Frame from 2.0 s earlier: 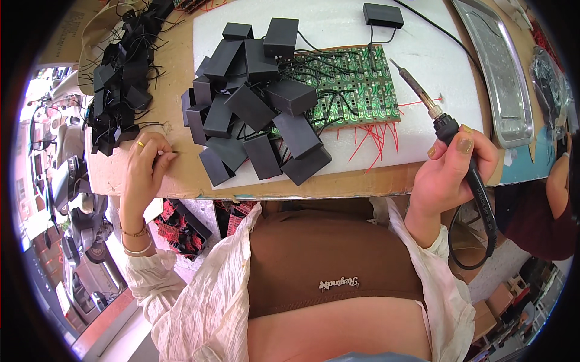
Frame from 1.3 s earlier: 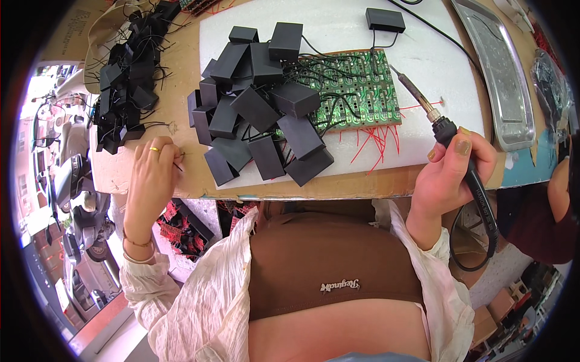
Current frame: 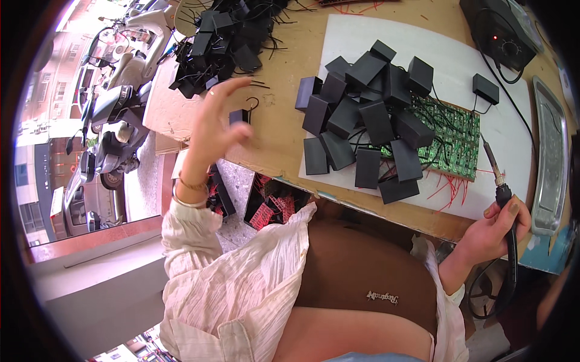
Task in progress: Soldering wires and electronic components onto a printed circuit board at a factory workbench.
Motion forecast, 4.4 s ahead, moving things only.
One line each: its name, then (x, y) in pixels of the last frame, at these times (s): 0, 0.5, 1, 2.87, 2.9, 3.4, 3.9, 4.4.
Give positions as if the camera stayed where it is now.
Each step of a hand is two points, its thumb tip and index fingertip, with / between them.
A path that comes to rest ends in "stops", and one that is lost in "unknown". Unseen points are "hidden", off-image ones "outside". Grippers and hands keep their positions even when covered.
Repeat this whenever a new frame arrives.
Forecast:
black-handled soldering iron: (504, 195) (500, 195) (502, 200) (481, 229) stops
black box capacitor with two leads: (239, 118) (253, 116) (340, 134) hidden hidden hidden hidden hidden
left hand: (258, 114)/(244, 74) (242, 86)/(255, 83) (316, 90)/(336, 79) (437, 159)/(445, 156) (436, 159)/(446, 157) (437, 160)/(447, 158) (443, 162)/(455, 159) (450, 163)/(461, 160)
right hand: (516, 202)/(512, 201) (509, 199)/(509, 200) (510, 208)/(511, 207) (491, 239)/(489, 235) (491, 239)/(487, 235) (497, 233)/(479, 234) (494, 235)/(494, 232) (496, 236)/(494, 233)

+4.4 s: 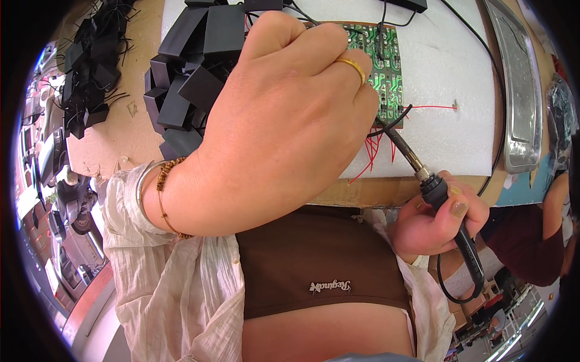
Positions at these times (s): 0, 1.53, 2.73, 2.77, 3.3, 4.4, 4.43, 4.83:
black-handled soldering iron: (435, 191) (445, 192) (439, 172) (437, 171) (430, 166) (445, 172) (445, 172) (449, 169)
left hand: (354, 111)/(370, 104) (338, 97)/(359, 75) (345, 62)/(343, 53) (343, 62)/(341, 54) (339, 68)/(340, 64) (342, 68)/(341, 66) (343, 68)/(342, 66) (352, 79)/(356, 64)
right hand: (455, 205)/(454, 193) (462, 211)/(458, 194) (454, 184)/(461, 174) (452, 184)/(460, 173) (442, 178)/(452, 171) (460, 188)/(465, 179) stops

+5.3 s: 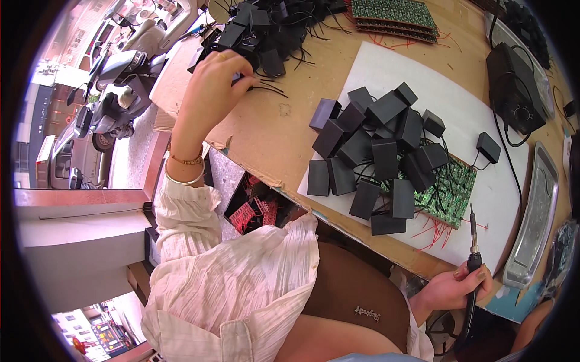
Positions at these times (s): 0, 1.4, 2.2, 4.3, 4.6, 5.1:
black-handled soldering iron: (475, 262) (472, 267) (462, 274) (464, 280) stops
black box capacitor with two leads: (238, 81) (305, 117) hidden hidden hidden hidden
left hand: (253, 75)/(250, 65) (333, 119)/(349, 109) (433, 204)/(441, 202) (430, 202)/(439, 202) (431, 201)/(440, 201) (443, 210)/(456, 201)
right hand: (483, 272)/(477, 269) (479, 278)/(480, 274) (467, 283)/(471, 280) (476, 291)/(471, 284) stops

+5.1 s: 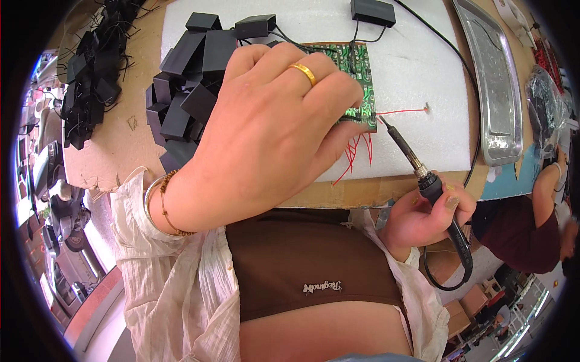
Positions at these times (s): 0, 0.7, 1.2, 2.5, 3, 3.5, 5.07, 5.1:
black-handled soldering iron: (430, 187) (425, 161) (420, 157) (421, 161) (431, 162) (446, 173) (488, 141) (488, 142)
green circuit board panel with black capacitors: (362, 83) (362, 83) (362, 83) (362, 83) (362, 83) (355, 89) (174, 224) (180, 221)
left hand: (336, 120)/(343, 100) (333, 90)/(331, 88) (332, 96)/(330, 98) (326, 108)/(332, 104) (324, 105)/(332, 102) (330, 125)/(346, 48) (181, 220)/(157, 228) (186, 219)/(163, 229)
right hand: (452, 195)/(448, 189) (441, 163)/(446, 166) (436, 156)/(439, 162) (440, 161)/(442, 164) (456, 165)/(453, 166) (468, 185)/(461, 177) (495, 128)/(486, 130) (496, 128)/(486, 129)

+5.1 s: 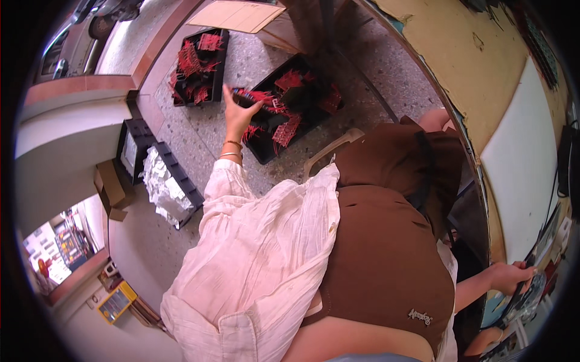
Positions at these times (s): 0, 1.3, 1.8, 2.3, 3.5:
black-handled soldering iron: (527, 271) (510, 264) stops
green circuit board panel with red wires: hidden (540, 51) (549, 154) (537, 178) (523, 179)
right hand: (536, 267)/(530, 265) (514, 275)/(509, 269) (513, 276)/(510, 271) (515, 276)/(511, 271) (510, 283)/(511, 269)

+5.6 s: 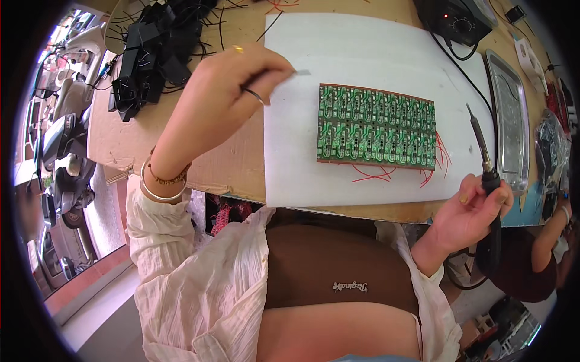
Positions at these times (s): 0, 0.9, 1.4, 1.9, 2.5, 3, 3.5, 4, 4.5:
black-handled soldering iron: (491, 182) (407, 133) (396, 133) (392, 131) (395, 130) (408, 135) (411, 137) (416, 153) (393, 157)
black box capacitor with two leads: (248, 84) (275, 93) (282, 96) (289, 97) (291, 97) (290, 96) (284, 90) (269, 94) hidden
left hand: (275, 79)/(279, 74) (297, 91)/(298, 87) (299, 96)/(299, 91) (303, 96)/(302, 91) (303, 94)/(301, 91) (304, 93)/(301, 90) (305, 96)/(303, 78) (290, 104)/(292, 95) (306, 112)/(307, 105)
right hand: (505, 194)/(494, 184) (419, 125)/(430, 130) (402, 123)/(420, 131) (398, 122)/(416, 131) (403, 119)/(419, 128) (418, 132)/(433, 134) (422, 136)/(436, 139) (423, 158)/(439, 152) (395, 160)/(416, 152)

